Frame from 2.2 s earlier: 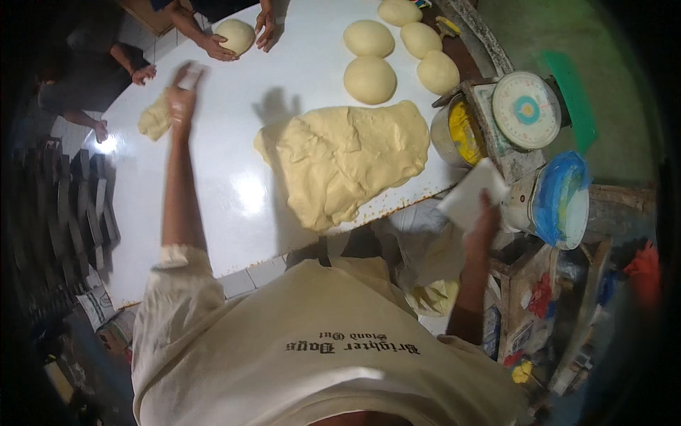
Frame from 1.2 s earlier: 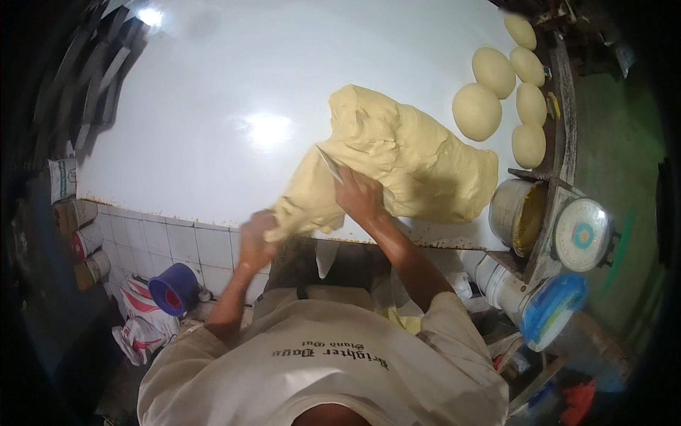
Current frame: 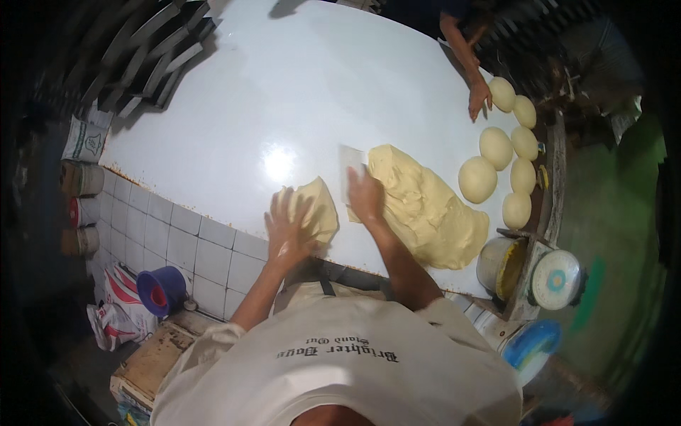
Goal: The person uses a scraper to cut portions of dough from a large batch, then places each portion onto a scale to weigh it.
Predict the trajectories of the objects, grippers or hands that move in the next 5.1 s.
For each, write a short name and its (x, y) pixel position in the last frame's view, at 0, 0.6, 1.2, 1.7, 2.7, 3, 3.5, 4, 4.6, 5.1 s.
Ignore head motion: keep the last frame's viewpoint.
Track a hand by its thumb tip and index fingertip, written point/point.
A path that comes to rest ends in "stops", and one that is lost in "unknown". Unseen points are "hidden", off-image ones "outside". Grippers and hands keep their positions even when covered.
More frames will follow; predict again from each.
white plastic dough scraper: (351, 170) (482, 297) (503, 323) (504, 335) (506, 335) (565, 346) (595, 278) (595, 262) (584, 372) (544, 376)
pale yellow dough portion: (314, 212) (328, 206) (612, 315) (594, 298) (594, 298) (594, 298) (584, 302) (593, 294) stops
small scrap of dough: hidden hidden hidden hidden hidden hidden (587, 282) (591, 254) hidden hidden
left hand: (314, 236)/(310, 201) (341, 212)/(347, 187) (616, 306)/(634, 300) (622, 331)/(637, 319) (464, 229)/(464, 221) (577, 288)/(586, 278) (584, 284)/(590, 278) (585, 258)/(591, 251) (405, 227)/(414, 212) (494, 221)/(493, 211)
right hand: (355, 173)/(362, 173) (484, 295)/(483, 289) (506, 327)/(505, 321) (506, 339)/(500, 336) (509, 337)/(508, 333) (571, 346)/(565, 345) (600, 275)/(600, 280) (601, 260)/(600, 260) (586, 377)/(588, 372) (553, 379)/(549, 376)

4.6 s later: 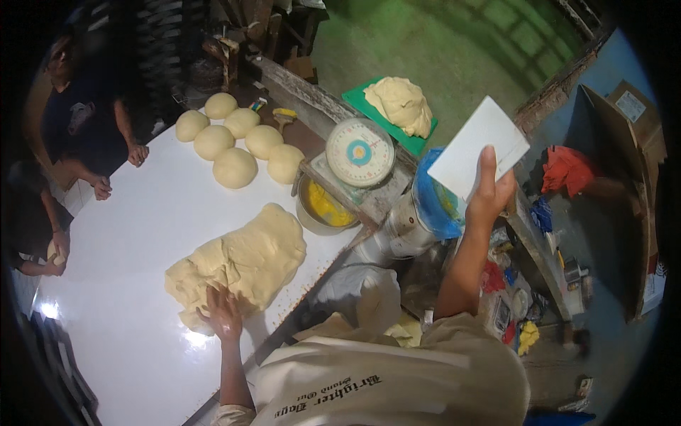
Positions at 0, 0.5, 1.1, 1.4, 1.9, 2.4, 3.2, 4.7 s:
white plastic dough scraper: (479, 149) (476, 190) (413, 80) (408, 44) (407, 192) (253, 304) (191, 296) (326, 249)
pale yellow dough portion: (399, 105) (399, 105) (392, 100) (288, 92) (106, 203) (106, 233) stops
pale yellow dough portion: hidden hidden hidden hidden hidden hidden (189, 341) (161, 314)
left hand: (230, 298)/(219, 286) (232, 230)/(219, 229) (384, 81)/(366, 74) (271, 72)/(277, 62) (63, 185)/(71, 177) (213, 312)/(210, 295) (188, 367)/(183, 367) (169, 300)/(160, 302)
right hand: (488, 148)/(485, 141) (483, 179)/(481, 181) (405, 75)/(397, 76) (426, 40)/(422, 21) (412, 180)/(411, 179) (253, 313)/(259, 311) (195, 303)/(198, 295) (330, 245)/(326, 243)

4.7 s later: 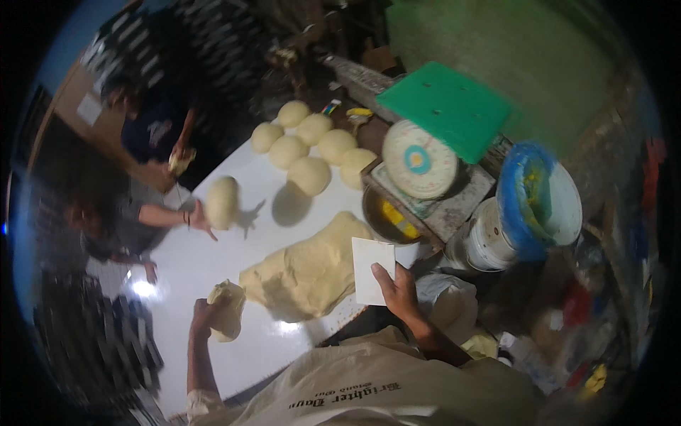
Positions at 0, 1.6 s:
white plastic dough scraper: (373, 271) (410, 277)
pale yellow dough portion: (226, 310) (462, 96)
left hand: (230, 301)/(225, 300) (331, 301)/(321, 282)
right hand: (376, 267)/(377, 263) (412, 273)/(413, 274)

